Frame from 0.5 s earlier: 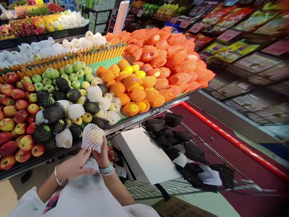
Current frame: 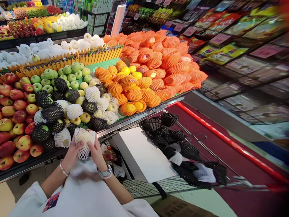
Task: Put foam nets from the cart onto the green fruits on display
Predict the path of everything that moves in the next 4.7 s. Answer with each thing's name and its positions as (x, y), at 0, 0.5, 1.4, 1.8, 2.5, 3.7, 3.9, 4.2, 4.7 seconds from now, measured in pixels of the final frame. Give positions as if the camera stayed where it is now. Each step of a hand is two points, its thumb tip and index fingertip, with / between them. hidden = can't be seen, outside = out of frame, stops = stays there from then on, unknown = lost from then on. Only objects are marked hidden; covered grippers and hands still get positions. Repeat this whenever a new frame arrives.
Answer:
white foam net: (84, 143) (81, 145) (85, 143) (89, 132) (86, 128) (90, 128) (90, 130) stops
yellow-green fruit: (84, 139) (83, 142) (85, 143) (89, 132) (86, 128) (89, 127) (89, 129) stops
white foam net: hidden hidden hidden hidden hidden (111, 145) (113, 144) (115, 143) (119, 141)
left hand: (83, 139)/(82, 129) (84, 142)/(83, 134) (86, 157)/(81, 122) (87, 142)/(91, 116) (81, 135)/(84, 122) (87, 132)/(92, 123) (86, 134)/(93, 126) (87, 139)/(92, 128) (91, 140)/(99, 135)
right hand: (87, 139)/(86, 130) (85, 152)/(77, 145) (84, 147)/(80, 133) (86, 137)/(85, 123) (89, 134)/(87, 121) (109, 148)/(110, 145) unknown

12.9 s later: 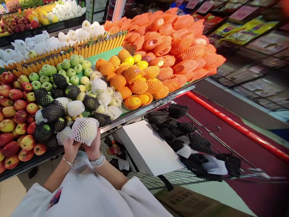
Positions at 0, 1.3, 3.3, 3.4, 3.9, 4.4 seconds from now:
white foam net: (84, 130) (82, 131) (90, 113) (90, 113) (90, 113) hidden
yellow-green fruit: (88, 130) (82, 131) (90, 114) (90, 114) hidden hidden
white foam net: (185, 151) (185, 151) (202, 154) (189, 140) (81, 109) (69, 110)
right hand: (99, 127)/(88, 120) (84, 136)/(73, 126) (194, 152)/(216, 150) (180, 141)/(203, 146) (99, 119)/(98, 114) (91, 120)/(92, 114)

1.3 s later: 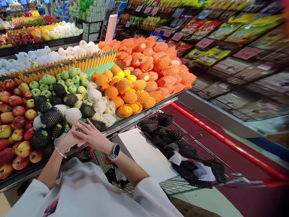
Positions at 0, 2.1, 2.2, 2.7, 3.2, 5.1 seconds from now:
white foam net: (79, 135) (87, 119) (87, 119) (87, 119) hidden hidden
yellow-green fruit: (80, 135) (87, 120) (87, 120) hidden hidden hidden
white foam net: (176, 158) (186, 157) (173, 145) (82, 110) (71, 112) (54, 127)
right hand: (81, 141)/(71, 131) (181, 157)/(198, 155) (168, 147)/(188, 151) (96, 125)/(94, 120) (88, 126)/(89, 120) (77, 116)/(71, 120)

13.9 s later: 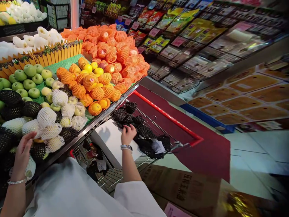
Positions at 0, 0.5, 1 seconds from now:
white foam net: (158, 146) (129, 141) (97, 136)
left hand: (33, 137)/(34, 134) (32, 136)/(33, 133) (37, 146)/(42, 142)

